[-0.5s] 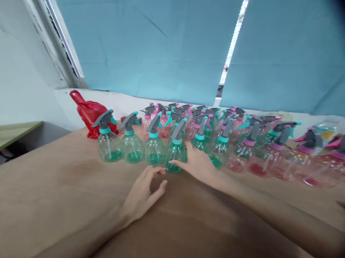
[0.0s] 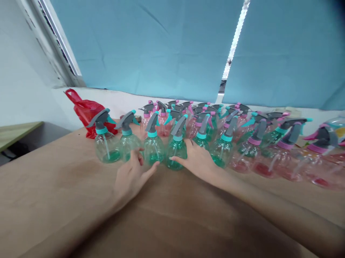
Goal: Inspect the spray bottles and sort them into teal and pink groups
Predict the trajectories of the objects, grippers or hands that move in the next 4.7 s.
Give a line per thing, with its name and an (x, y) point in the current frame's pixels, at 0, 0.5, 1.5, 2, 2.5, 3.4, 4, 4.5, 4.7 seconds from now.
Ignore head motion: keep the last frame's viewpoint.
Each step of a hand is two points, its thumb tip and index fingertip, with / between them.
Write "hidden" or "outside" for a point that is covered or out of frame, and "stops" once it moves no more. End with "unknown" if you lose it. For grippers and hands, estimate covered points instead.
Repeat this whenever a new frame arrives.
teal spray bottle with grey trigger head: (201, 140) (201, 140) (201, 140) (199, 144) (202, 144) (231, 194) (236, 185) (240, 187) (242, 188)
left hand: (157, 162)/(144, 152) (155, 151)/(142, 142) (157, 155)/(142, 144) (174, 183)/(166, 177) (183, 187)/(175, 179) (249, 171)/(240, 152) (245, 164)/(241, 151) (243, 169)/(253, 158) (244, 170)/(251, 167)
right hand: (172, 157)/(183, 142) (173, 156)/(183, 141) (199, 152)/(202, 142) (192, 147)/(204, 134) (196, 147)/(205, 138) (225, 227)/(222, 180) (255, 211)/(239, 183) unknown

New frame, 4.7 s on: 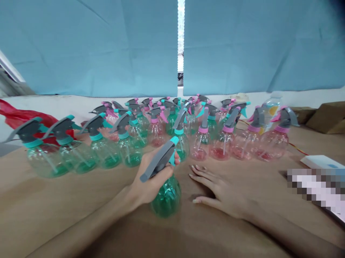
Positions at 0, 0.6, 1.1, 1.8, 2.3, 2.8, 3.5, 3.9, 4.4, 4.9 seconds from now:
left hand: (170, 167)/(177, 162) (177, 161)/(180, 150) stops

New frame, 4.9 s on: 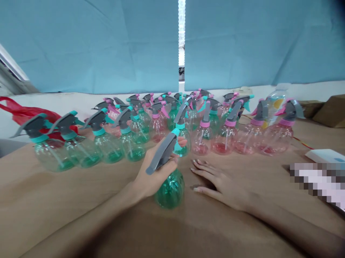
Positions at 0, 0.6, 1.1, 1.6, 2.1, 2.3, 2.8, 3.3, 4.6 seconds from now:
left hand: (176, 161)/(184, 148) (174, 156)/(177, 152) (174, 157)/(174, 157) (177, 160)/(181, 140) (173, 161)/(179, 156) (174, 163)/(179, 159) (178, 159)/(184, 147) (178, 159)/(185, 144) (181, 163)/(185, 142)

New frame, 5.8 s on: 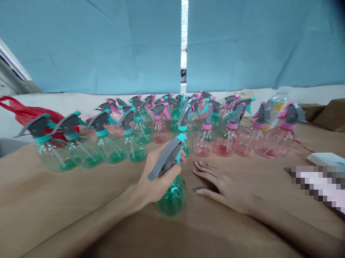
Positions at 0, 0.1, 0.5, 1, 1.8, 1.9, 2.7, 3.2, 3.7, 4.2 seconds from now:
teal spray bottle with grey trigger head: (170, 183) (171, 182) (172, 181) (153, 168) (154, 146) (157, 143) (156, 137) stops
teal spray bottle with grey trigger head: (183, 132) (183, 132) (183, 132) (183, 132) (183, 132) (183, 132) (183, 132) (182, 137) (183, 170) (182, 184)
left hand: (177, 165)/(184, 161) (179, 165)/(185, 156) (183, 162)/(187, 148) (167, 148)/(162, 135) (150, 148)/(142, 129) (142, 164)/(139, 145) (156, 175)/(161, 171) (166, 171)/(170, 169) (194, 155)/(181, 132) (189, 160)/(193, 153)
right hand: (201, 193)/(193, 171) (201, 193)/(194, 171) (201, 193)/(194, 171) (199, 192)/(192, 174) (153, 153)/(162, 137) (153, 152)/(163, 135) (180, 146)/(186, 137) (176, 138)/(186, 128) (178, 176)/(185, 155) (201, 202)/(195, 168)

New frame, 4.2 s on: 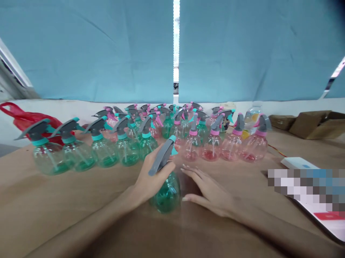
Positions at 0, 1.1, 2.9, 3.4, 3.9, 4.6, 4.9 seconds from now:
teal spray bottle with grey trigger head: (166, 182) hidden (162, 171) stops
right hand: (184, 201)/(182, 171) (193, 200)/(187, 173) (194, 195)/(188, 175) stops

